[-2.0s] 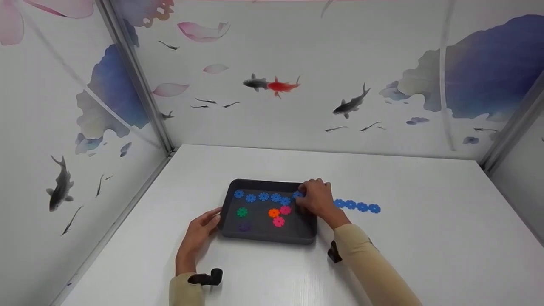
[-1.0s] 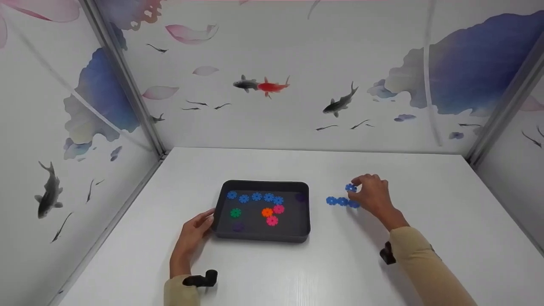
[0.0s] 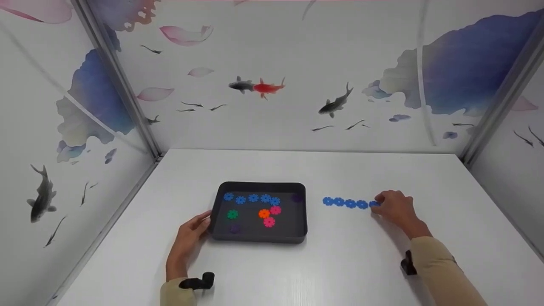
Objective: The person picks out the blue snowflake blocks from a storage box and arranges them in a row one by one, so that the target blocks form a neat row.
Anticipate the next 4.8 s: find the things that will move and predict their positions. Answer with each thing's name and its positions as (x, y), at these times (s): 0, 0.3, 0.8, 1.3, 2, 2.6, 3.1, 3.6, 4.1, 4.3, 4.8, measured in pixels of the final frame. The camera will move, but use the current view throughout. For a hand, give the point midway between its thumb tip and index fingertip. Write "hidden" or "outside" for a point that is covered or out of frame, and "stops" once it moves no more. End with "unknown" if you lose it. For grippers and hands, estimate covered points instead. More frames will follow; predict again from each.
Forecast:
right hand: (377, 204) (373, 199) (337, 182) (296, 184) (284, 196) (280, 199) (279, 200) stops

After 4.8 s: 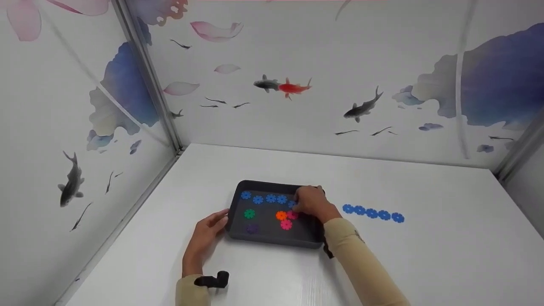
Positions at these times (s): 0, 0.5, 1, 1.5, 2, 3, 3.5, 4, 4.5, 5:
blue snowflake block: (292, 205) (293, 204) (293, 203) (301, 199) (331, 195) (388, 206) (410, 216) (412, 220) stops
right hand: (297, 206) (297, 206) (297, 206) (307, 200) (335, 197) (391, 210) (413, 219) (414, 223) (369, 189) (323, 183)

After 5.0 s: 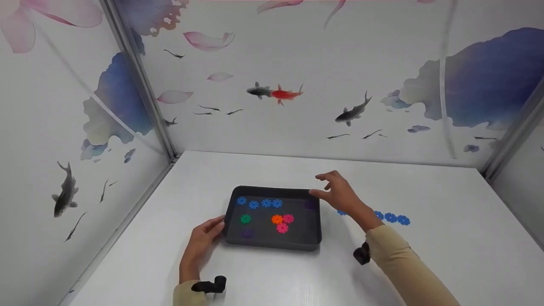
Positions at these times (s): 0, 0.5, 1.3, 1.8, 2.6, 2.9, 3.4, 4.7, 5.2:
blue snowflake block: (277, 203) (277, 203) (277, 203) (276, 203) (277, 204) (277, 205) (278, 205) (295, 194) (330, 191)
right hand: (317, 186) (295, 191) (285, 200) (282, 201) (282, 208) (283, 210) (284, 210) (300, 197) (335, 193)

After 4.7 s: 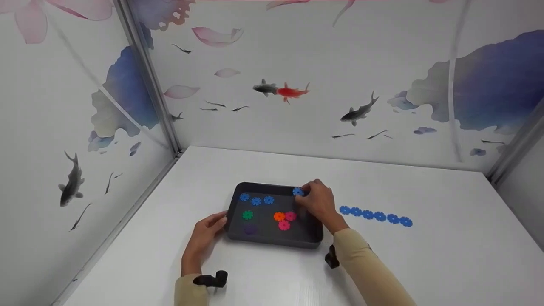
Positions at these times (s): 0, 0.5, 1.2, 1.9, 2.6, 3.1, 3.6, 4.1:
blue snowflake block: (298, 192) (333, 190) (372, 194) (408, 210) (420, 224) stops
right hand: (303, 195) (338, 193) (376, 197) (410, 212) (424, 226) (419, 219) (387, 201) (344, 194)

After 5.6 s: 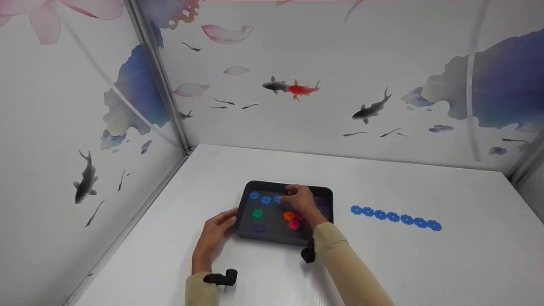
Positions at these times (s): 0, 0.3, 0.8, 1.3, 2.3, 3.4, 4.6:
right hand: (287, 195) (285, 197) (283, 199) (282, 201) (283, 203) (275, 203) (284, 201)

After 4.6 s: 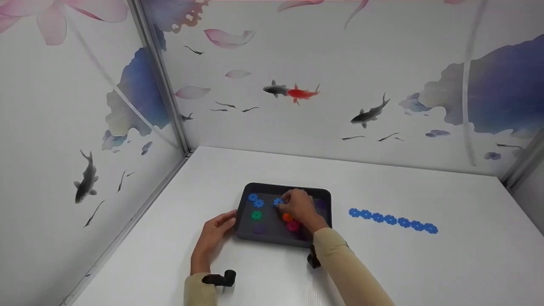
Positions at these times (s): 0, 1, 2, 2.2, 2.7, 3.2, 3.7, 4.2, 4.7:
blue snowflake block: (278, 202) (333, 196) (411, 213) (427, 217) (447, 229) stops
right hand: (284, 203) (337, 199) (413, 216) (428, 221) (450, 233) (441, 226) (374, 193) (319, 188) (294, 187)

